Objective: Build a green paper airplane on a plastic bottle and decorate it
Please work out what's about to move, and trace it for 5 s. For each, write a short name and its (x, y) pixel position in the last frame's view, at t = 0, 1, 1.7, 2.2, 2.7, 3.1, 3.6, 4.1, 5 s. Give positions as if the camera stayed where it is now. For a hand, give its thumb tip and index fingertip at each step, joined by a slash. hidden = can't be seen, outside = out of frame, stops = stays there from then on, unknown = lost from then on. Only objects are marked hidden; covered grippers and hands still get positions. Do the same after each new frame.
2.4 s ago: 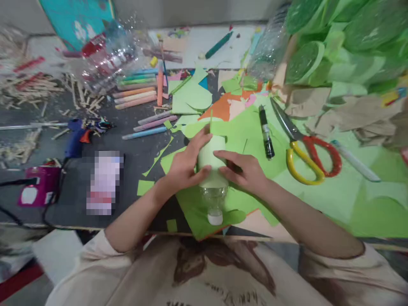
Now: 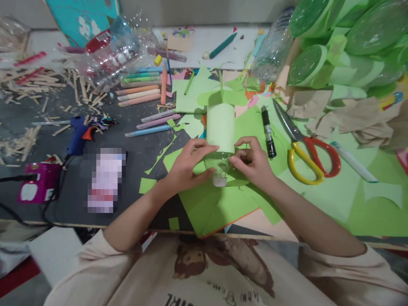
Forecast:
clear plastic bottle with green paper wrap and propeller: (221, 138) (220, 147) (219, 140) (218, 140) (217, 134) (214, 140) stops
light green rounded paper wing: (193, 101) (193, 101) (194, 93) (180, 75) (258, 136) (270, 144) (261, 150) (261, 154) (263, 153)
left hand: (217, 170)/(221, 149) (208, 159)/(214, 139) (188, 111)/(191, 110) (160, 96)/(162, 81) (222, 157)/(229, 147) (211, 153)/(204, 130) (215, 155)/(206, 125) (212, 152)/(199, 125) (215, 155)/(201, 125)
right hand: (226, 157)/(234, 149) (224, 165)/(229, 130) (225, 154)/(229, 128) (233, 152)/(232, 140) (241, 146)/(237, 161) (245, 149)/(227, 156) (237, 156)/(218, 169) (238, 162)/(218, 169) (238, 161)/(215, 165)

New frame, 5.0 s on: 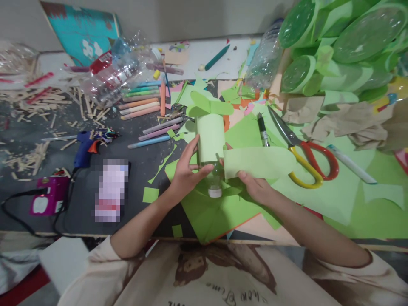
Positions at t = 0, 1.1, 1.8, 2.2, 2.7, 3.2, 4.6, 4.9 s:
light green rounded paper wing: (259, 162) (257, 160) (253, 161) (253, 161) (253, 160) (254, 160) (262, 138) (259, 138)
left hand: (214, 164)/(200, 134) (206, 156)/(194, 131) (218, 123)/(211, 110) (217, 125)/(212, 109) (215, 120)/(212, 106) (205, 115)/(206, 115) (185, 152)/(185, 155) (159, 154)/(158, 155)
right hand: (236, 170)/(215, 172) (233, 166)/(214, 164) (229, 167)/(214, 153) (230, 166)/(210, 161) (229, 165)/(210, 161) (230, 166)/(210, 161) (247, 148)/(239, 160) (245, 149)/(242, 161)

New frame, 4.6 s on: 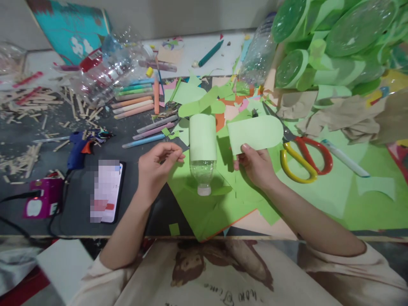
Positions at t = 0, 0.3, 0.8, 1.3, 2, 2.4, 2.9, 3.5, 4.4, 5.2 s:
light green rounded paper wing: (256, 134) (253, 134) (251, 135) (252, 136) (244, 137) (246, 139) (245, 140) (244, 141) (240, 143) (238, 149)
blue hot glue gun: (80, 145) (80, 145) (69, 124) (58, 103) (165, 139) (170, 142) (172, 143) (174, 144) (170, 143) (165, 142)
left hand: (180, 150)/(180, 153) (153, 153)/(152, 154) unknown
right hand: (241, 145)/(234, 157) (239, 146)/(237, 158) (238, 147)/(235, 150) (236, 144)/(237, 152) (232, 139)/(230, 149) (228, 144)/(230, 154) (229, 145)/(229, 154) (228, 145)/(227, 157) (224, 150)/(233, 172) (218, 157)/(231, 175)

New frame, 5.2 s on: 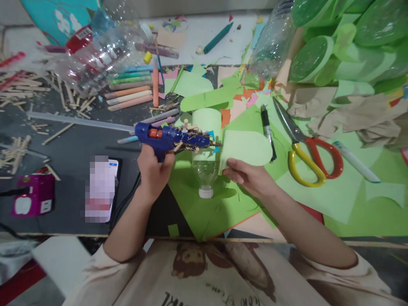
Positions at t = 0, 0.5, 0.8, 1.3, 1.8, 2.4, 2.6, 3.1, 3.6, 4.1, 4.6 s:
light green rounded paper wing: (245, 150) (244, 151) (243, 153) (242, 152) (249, 146) (253, 142) (254, 139) (257, 136) (254, 135) stops
blue hot glue gun: (164, 139) (160, 136) (159, 134) (159, 134) (67, 133) (69, 143) stops
left hand: (167, 152)/(158, 142) (164, 149)/(151, 138) (163, 148)/(153, 136) (164, 148)/(154, 135) (96, 148)/(71, 149) (93, 134)/(87, 123) (184, 148)/(188, 134) (203, 156)/(203, 132) stops
right hand: (224, 158)/(236, 178) (219, 164)/(237, 181) (219, 166)/(239, 182) (219, 167)/(237, 181) (232, 157)/(245, 174) (236, 154)/(246, 171) (239, 150)/(249, 164) (233, 144)/(238, 149) (231, 143)/(232, 132) (229, 145)/(231, 137) (230, 145)/(230, 136)

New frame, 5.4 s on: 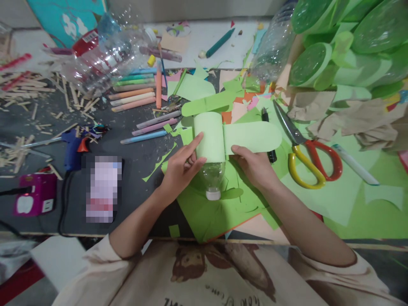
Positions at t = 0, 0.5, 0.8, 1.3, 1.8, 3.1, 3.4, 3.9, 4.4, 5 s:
clear plastic bottle with green paper wrap and propeller: (210, 149) (210, 148) (210, 149) (209, 149) (210, 149) (210, 149) (209, 149) (212, 157) stops
light green rounded paper wing: (252, 137) (253, 136) (253, 137) (252, 137) (251, 138) (251, 138) (251, 138) (254, 144) (253, 146) (236, 149)
left hand: (207, 159)/(207, 135) (206, 159)/(207, 135) (206, 159)/(206, 135) (206, 159)/(206, 135) (207, 159)/(207, 135) (207, 159)/(208, 135) (207, 160)/(207, 135) (210, 167)/(206, 137) stops
right hand: (230, 145)/(232, 143) (225, 158)/(224, 141) (224, 159)/(222, 140) (225, 161)/(221, 142) (223, 160)/(218, 141) (225, 155)/(216, 145) (225, 155)/(217, 145) (227, 162)/(220, 150) (298, 123)/(295, 104) (223, 118)/(205, 112)

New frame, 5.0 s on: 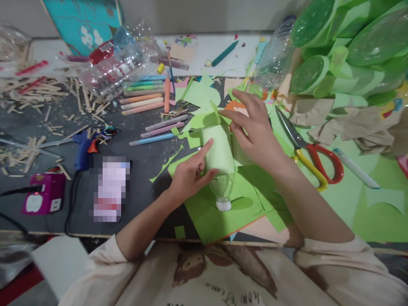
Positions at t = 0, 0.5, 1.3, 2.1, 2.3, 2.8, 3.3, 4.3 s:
left hand: (217, 169)/(212, 140) (216, 169)/(211, 140) (217, 169)/(211, 140) (217, 169)/(212, 140) (217, 168)/(211, 140) (218, 168)/(209, 139) (222, 150)/(212, 119) (221, 150)/(213, 118)
right hand: (229, 122)/(212, 116) (229, 126)/(210, 120) (226, 131)/(212, 132) (218, 136)/(207, 129) (218, 136)/(206, 129) (222, 130)/(208, 122) (222, 133)/(208, 122) (220, 134)/(208, 119)

